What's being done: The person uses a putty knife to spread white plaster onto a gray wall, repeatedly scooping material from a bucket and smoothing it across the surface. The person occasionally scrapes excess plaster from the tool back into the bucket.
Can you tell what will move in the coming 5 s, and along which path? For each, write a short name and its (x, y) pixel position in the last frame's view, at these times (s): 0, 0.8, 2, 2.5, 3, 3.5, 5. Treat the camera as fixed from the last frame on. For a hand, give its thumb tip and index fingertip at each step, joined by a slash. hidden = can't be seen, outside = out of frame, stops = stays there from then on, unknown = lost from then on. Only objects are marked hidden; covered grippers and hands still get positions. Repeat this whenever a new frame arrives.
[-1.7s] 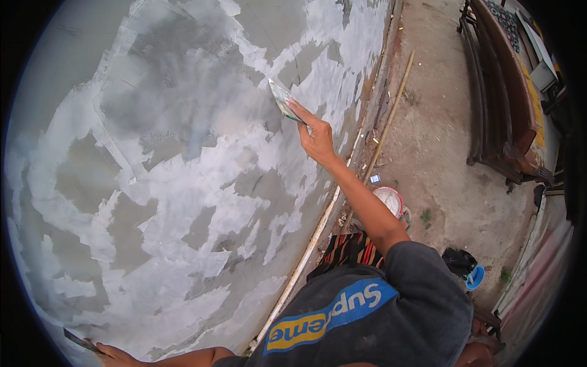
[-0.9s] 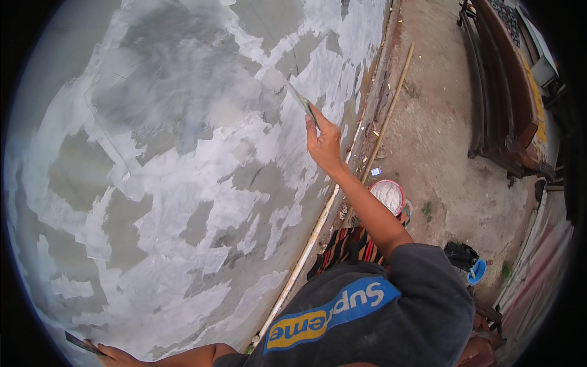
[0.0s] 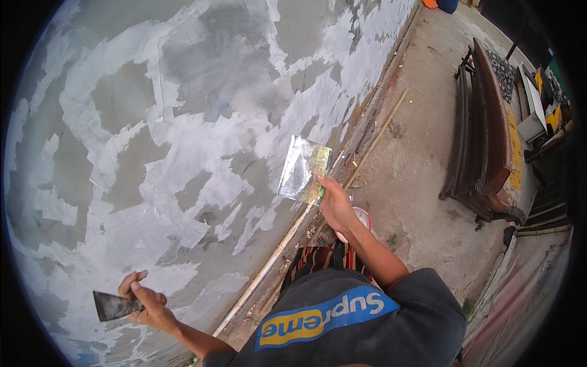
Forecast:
wide rectangular metal scraper: (305, 170) (372, 219) (384, 234) (390, 231) (385, 226) (389, 231) (385, 233)
narrow putty knife with wooden handle: (119, 306) (386, 244) (426, 217) (424, 215) (421, 212) stops
left hand: (136, 280)/(130, 272) (371, 229)/(388, 232) (389, 243)/(389, 235) (396, 241)/(394, 231) (391, 240)/(388, 232) (397, 241)/(391, 239) (391, 244)/(387, 238)
right hand: (318, 180)/(311, 172) (383, 233)/(382, 229) (441, 220)/(432, 215) (439, 221)/(431, 215) (435, 218)/(429, 213) stops

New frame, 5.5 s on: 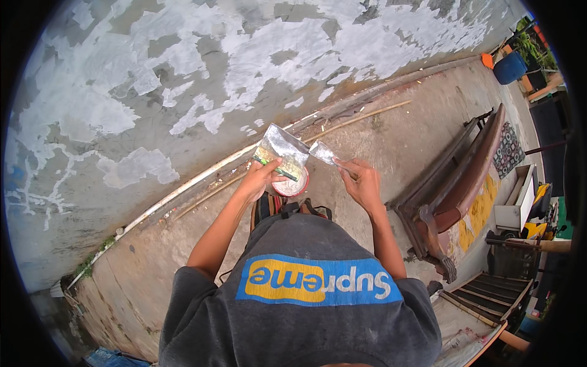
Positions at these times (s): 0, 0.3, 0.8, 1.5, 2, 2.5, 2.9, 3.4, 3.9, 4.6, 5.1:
wide rectangular metal scraper: (282, 152) (288, 158) (283, 145) (281, 141) (288, 139) (275, 145) (265, 150) (274, 140) (278, 139) (272, 133) (279, 140)
narrow putty knife with wooden handle: (329, 157) (313, 151) (323, 155) (329, 150) (322, 147) (311, 158) (301, 171) (289, 175) (290, 159) (292, 169) (305, 154)
left hand: (280, 159)/(285, 156) (284, 162)/(289, 163) (282, 154)/(288, 155) (278, 145)/(284, 143) (282, 146)/(286, 144) (277, 146)/(286, 145) (282, 143)/(290, 145) (283, 127)/(291, 135) (284, 126)/(292, 135) (273, 119)/(282, 125) (277, 121)/(292, 131)
right hand: (343, 169)/(337, 158) (331, 165)/(326, 153) (336, 168)/(333, 159) (340, 164)/(338, 154) (330, 163)/(329, 153) (323, 173)/(319, 161) (320, 186)/(313, 173) (310, 191)/(304, 178) (308, 181)/(303, 168) (311, 187)/(304, 172) (322, 171)/(317, 158)

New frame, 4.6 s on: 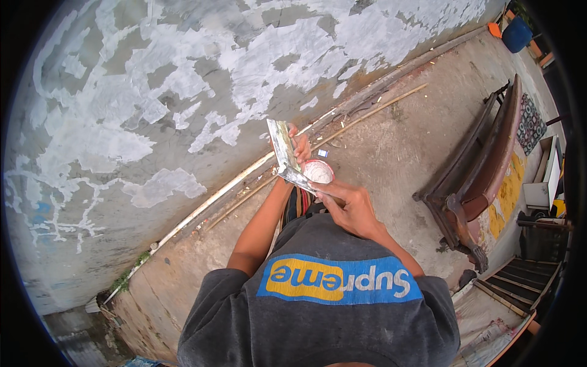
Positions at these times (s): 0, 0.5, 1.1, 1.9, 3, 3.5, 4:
wide rectangular metal scraper: (282, 145) (288, 152) (281, 143) (279, 149) (281, 150) (283, 160) (287, 167)
narrow putty knife with wooden handle: (302, 182) (313, 165) (298, 173) (297, 181) (294, 176) (292, 161) (304, 143)
left hand: (280, 131)/(290, 135) (284, 133)/(300, 141) (284, 126)/(293, 132) (282, 132)/(292, 140) (281, 131)/(294, 141) (281, 142)/(291, 145) (281, 149)/(307, 153)
right hand: (323, 197)/(314, 183) (331, 181)/(325, 168) (321, 189)/(312, 177) (320, 194)/(312, 182) (316, 193)/(310, 180) (313, 181)/(308, 168) (324, 165)/(318, 150)

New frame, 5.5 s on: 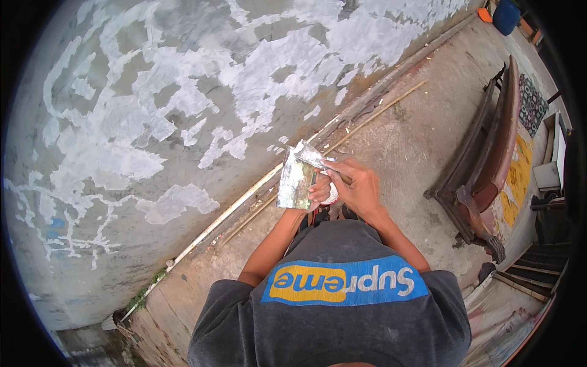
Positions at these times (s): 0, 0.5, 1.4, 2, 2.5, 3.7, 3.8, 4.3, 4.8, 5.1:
wide rectangular metal scraper: (296, 182) (295, 175) (306, 177) (304, 180) (332, 161) (338, 154) (340, 156) (336, 151) (340, 165) (336, 168)
narrow putty knife with wooden handle: (314, 158) (327, 161) (327, 164) (329, 160) (368, 154) (395, 156) (397, 147) (381, 159) (387, 159) (383, 163)
left hand: (305, 162)/(316, 171) (311, 161)/(317, 175) (319, 165)/(324, 183) (317, 165)/(321, 180) (321, 146)/(325, 148) (342, 135)/(342, 132) (339, 136)/(338, 135) (338, 134)/(341, 134) (344, 145)/(352, 142) (338, 147)/(345, 143)
right hand: (335, 173)/(328, 160) (345, 171)/(336, 157) (346, 173)/(336, 160) (347, 168)/(340, 153) (375, 168)/(374, 154) (405, 163)/(402, 169) (404, 160)/(400, 156) (402, 169)/(391, 157) (396, 160)/(396, 177) (391, 167)/(395, 182)

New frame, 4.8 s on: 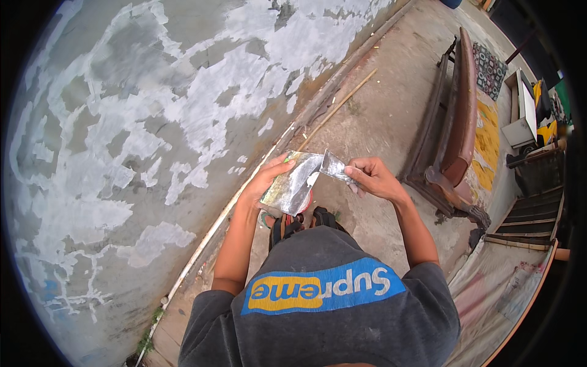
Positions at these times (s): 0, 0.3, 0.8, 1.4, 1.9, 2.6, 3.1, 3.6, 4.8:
wide rectangular metal scraper: (293, 183) (290, 186) (293, 192) (288, 203) (291, 203) (277, 191) (280, 203) (285, 199) (276, 186)
narrow putty knife with wooden handle: (338, 169) (334, 173) (337, 182) (344, 197) (336, 204) (384, 155) (323, 195) (298, 202) (307, 159)
left hand: (292, 163)/(301, 156) (286, 166)/(295, 159) (292, 170)/(301, 165) (297, 186)/(294, 171) (303, 186)/(301, 177) (275, 178)/(262, 165) (287, 186)/(282, 174) (296, 184)/(292, 174) (267, 172)/(262, 169)
right hand: (346, 168)/(350, 184) (343, 175)/(351, 189) (344, 181)/(356, 192) (350, 192)/(372, 191) (340, 199)/(363, 195) (385, 166)/(378, 168) (331, 194)/(339, 192) (308, 209)/(315, 205) (314, 178)/(303, 166)

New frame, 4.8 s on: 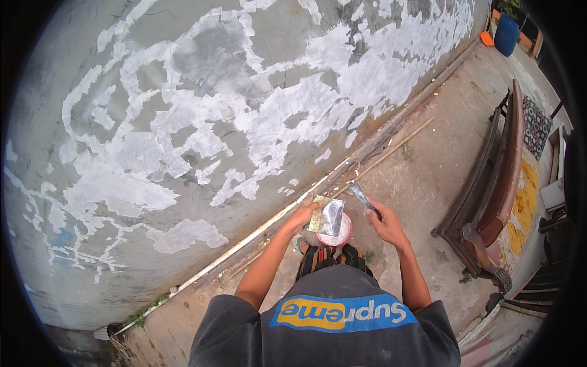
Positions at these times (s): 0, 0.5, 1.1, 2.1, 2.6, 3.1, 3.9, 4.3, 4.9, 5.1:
wide rectangular metal scraper: (326, 216) (304, 201) (317, 221) (328, 221) (337, 236) (328, 236) (324, 239) (326, 235) (334, 193) (336, 166)
narrow putty knife with wooden handle: (361, 196) (348, 216) (294, 213) (278, 237) (274, 245) (306, 231) (311, 232) (303, 234) (271, 233) (264, 222)
left hand: (320, 201)/(315, 197) (298, 191)/(308, 192) (298, 210)/(313, 210) (282, 241)/(287, 243) (279, 250)/(281, 250) (308, 239)/(309, 233) (311, 241)/(315, 237) (304, 243)/(307, 239) (269, 237)/(267, 235) (261, 230)/(260, 229)
right hand: (364, 215)/(357, 203) (366, 223)/(356, 213) (317, 236)/(320, 221) (329, 223)/(332, 223) (338, 241)/(339, 238) (331, 239)/(331, 238) (325, 239)/(326, 240) (329, 235)/(327, 236) (339, 194)/(336, 188) (343, 165)/(340, 158)

